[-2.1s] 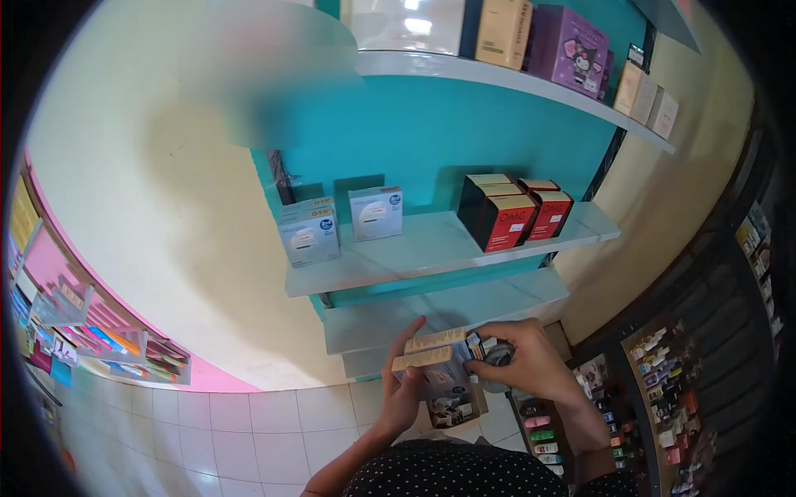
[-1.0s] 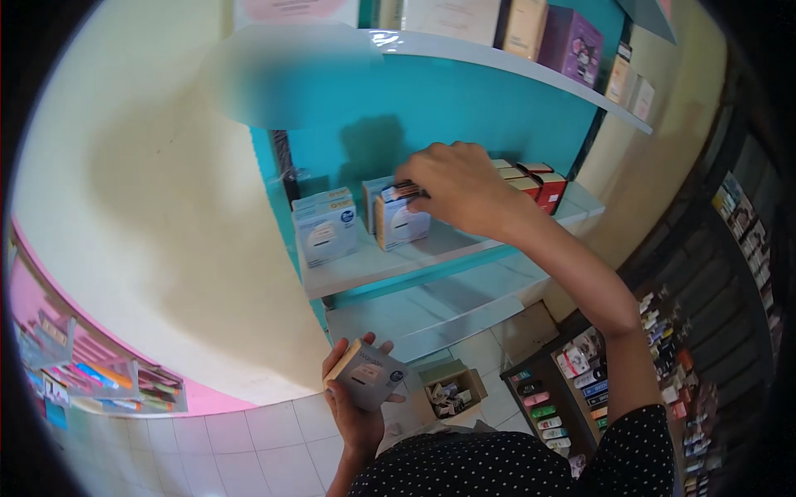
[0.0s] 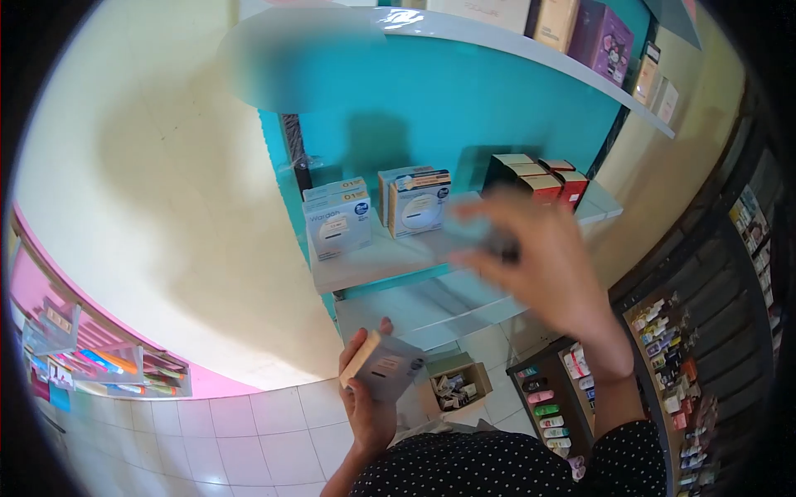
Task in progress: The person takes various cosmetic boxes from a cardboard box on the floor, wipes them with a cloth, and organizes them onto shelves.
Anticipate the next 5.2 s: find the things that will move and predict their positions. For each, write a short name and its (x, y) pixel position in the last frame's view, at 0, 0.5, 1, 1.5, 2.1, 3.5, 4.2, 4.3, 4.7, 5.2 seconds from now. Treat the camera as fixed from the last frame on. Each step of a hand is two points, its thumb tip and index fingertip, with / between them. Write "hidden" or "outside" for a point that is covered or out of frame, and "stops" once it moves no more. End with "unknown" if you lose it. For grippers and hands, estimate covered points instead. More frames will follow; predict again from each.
light blue Wardah box: (384, 365) (444, 247) (476, 221) (479, 211) stops
red and black OMG box: (571, 189) (571, 189) hidden hidden hidden (573, 195) (612, 188) (613, 188) (640, 187) (640, 187)
red and black OMG box: (557, 166) (557, 166) (557, 166) (557, 166) (557, 166) (557, 166) (557, 166) (557, 166) (557, 166) (590, 187)
gray cloth: (501, 245) (515, 239) hidden hidden hidden (498, 350) (540, 345) (542, 343) (539, 339) (517, 346)
left hand: (346, 380)/(355, 327) (399, 387)/(370, 314) (401, 254)/(401, 163) (419, 217)/(433, 177) (435, 228)/(437, 161) (488, 336)/(488, 323) (534, 342)/(532, 325) (536, 339)/(534, 322) (534, 332)/(528, 318) (511, 345)/(506, 326)
right hand: (469, 266)/(470, 219) (485, 259)/(480, 226) (507, 212)/(498, 194) (502, 201)/(494, 185) (496, 208)/(487, 179) (577, 208)/(582, 175) (618, 192)/(616, 172) (618, 193)/(616, 171) (628, 170)/(625, 135) (600, 190)/(587, 173)

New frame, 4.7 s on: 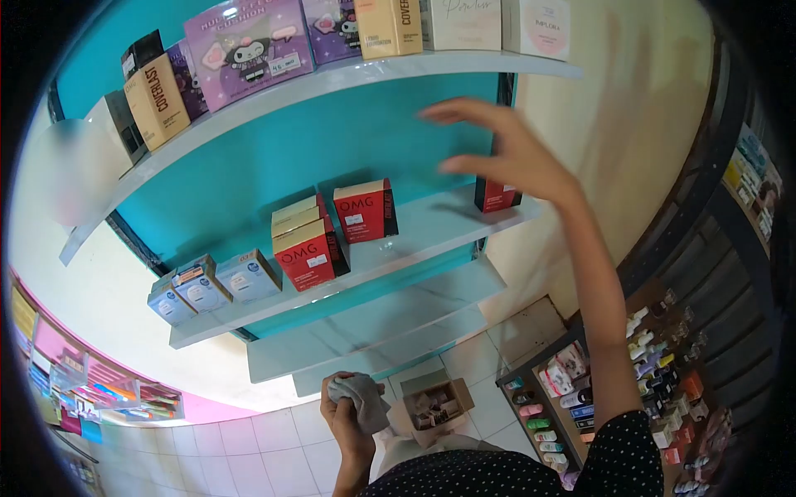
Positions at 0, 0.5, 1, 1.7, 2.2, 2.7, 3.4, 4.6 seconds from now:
red and black OMG box: (364, 211) (438, 201) (444, 198) (439, 204) stops
red and black OMG box: (308, 257) (308, 257) (308, 257) (307, 261) (307, 264) (383, 211) (395, 218) (432, 196)
pair of red and black OMG boxes: (297, 217) (297, 217) (297, 217) (297, 217) (297, 217) (316, 234) (326, 241) (340, 223)
gray cloth: (361, 400) (342, 402) (333, 397) (315, 419) (248, 410) (228, 281) (252, 253) (460, 292)
left hand: (350, 392)/(349, 375) (333, 400)/(330, 381) (322, 387)/(325, 372) (298, 393)/(300, 396) (244, 381)/(235, 385) (286, 235)/(269, 197) (305, 263)/(301, 221) (354, 422)/(341, 410)
right hand: (451, 168)/(431, 114) (462, 198)/(440, 181) (465, 200)/(437, 171) (328, 275)/(296, 240) (325, 273)/(299, 247) (388, 207)/(364, 182) (405, 225)/(377, 195) (462, 289)/(466, 273)

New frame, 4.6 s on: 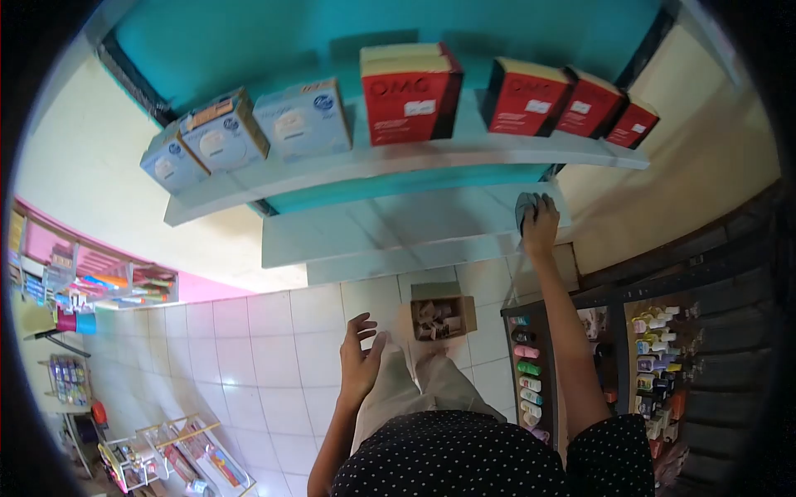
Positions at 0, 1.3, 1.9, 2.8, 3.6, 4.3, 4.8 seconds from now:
gray cloth: (526, 211) hidden (388, 470) hidden (469, 390) (448, 409) (447, 451)
purple and tan cosmetic box: hidden hidden hidden hidden (476, 352) (442, 390) (455, 423)
left hand: (384, 335)/(369, 317) (355, 358)/(358, 346) (436, 323)/(433, 317) (432, 311)/(434, 309) (472, 346)/(472, 338) (423, 395)/(436, 373) (439, 342)/(443, 334)
right hand: (531, 209)/(537, 193) (356, 355)/(358, 341) (394, 467)/(391, 463) (386, 470)/(382, 469) (472, 394)/(481, 392) (438, 386)/(452, 372) (454, 425)/(458, 429)

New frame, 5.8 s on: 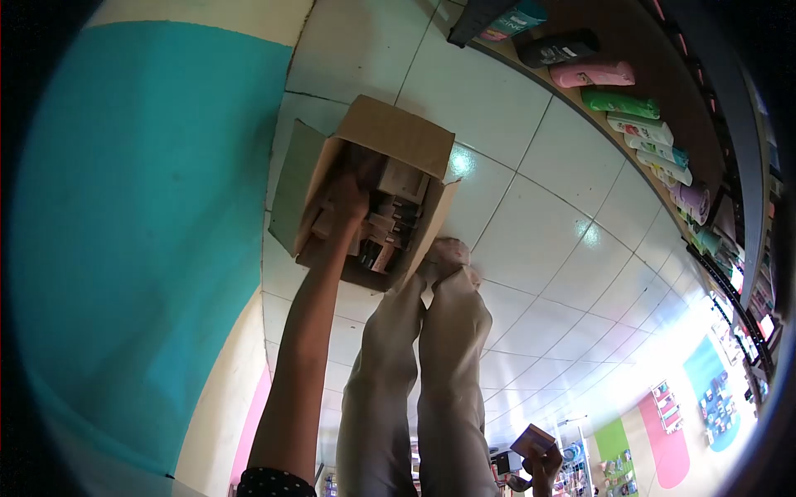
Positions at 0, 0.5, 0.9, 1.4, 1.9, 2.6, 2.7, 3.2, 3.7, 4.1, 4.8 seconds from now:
gray cloth: (517, 481) outside hidden hidden hidden hidden hidden hidden hidden hidden hidden
purple and tan cosmetic box: (532, 442) (565, 453) hidden hidden hidden hidden hidden hidden hidden hidden hidden
left hand: (365, 178)/(355, 167) (358, 345)/(349, 320) unknown
right hand: (530, 450)/(536, 445) (565, 469)/(566, 458) unknown

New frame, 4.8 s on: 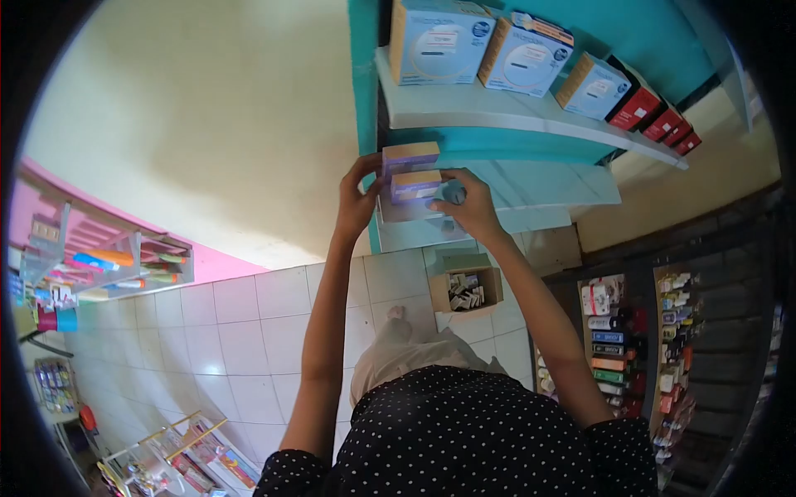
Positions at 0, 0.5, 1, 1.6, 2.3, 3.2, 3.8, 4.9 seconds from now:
gray cloth: (453, 194) (518, 377) (469, 450) (478, 426) (486, 397) (604, 309) (542, 395) (460, 410)
purple and tan cosmetic box: hidden hidden hidden hidden (506, 286) (588, 202) (573, 180) (573, 180)
left hand: (381, 177)/(384, 158) (418, 306)/(412, 311) (467, 295)/(468, 284) (469, 286)/(472, 279) (509, 283)/(504, 283) (589, 191)/(580, 194) (567, 227)/(571, 222) (460, 288)/(461, 288)
right hand: (434, 203)/(441, 175) (512, 366)/(518, 364) (474, 447)/(470, 454) (453, 435)/(448, 440) (496, 403)/(493, 401) (610, 339)/(611, 324) (550, 404)/(547, 399) (473, 416)/(468, 418)

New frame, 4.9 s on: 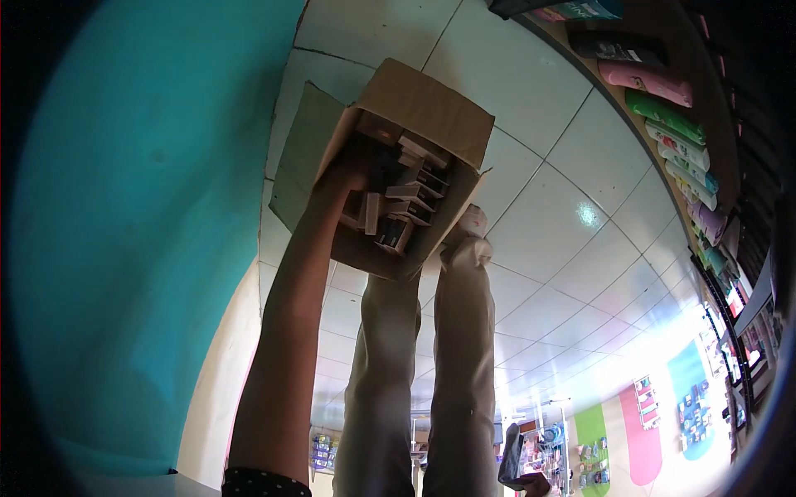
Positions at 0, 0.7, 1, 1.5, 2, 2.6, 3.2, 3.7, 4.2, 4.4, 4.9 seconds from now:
gray cloth: (512, 460) (511, 463) (512, 462) (515, 484) hidden hidden hidden hidden hidden hidden hidden
left hand: (383, 160)/(386, 151) (379, 169)/(391, 155) (382, 164)/(395, 142) (382, 307)/(353, 230) unknown
right hand: (528, 477)/(524, 475) (525, 479)/(521, 477) (524, 481)/(519, 480) (544, 492)/(547, 483) unknown

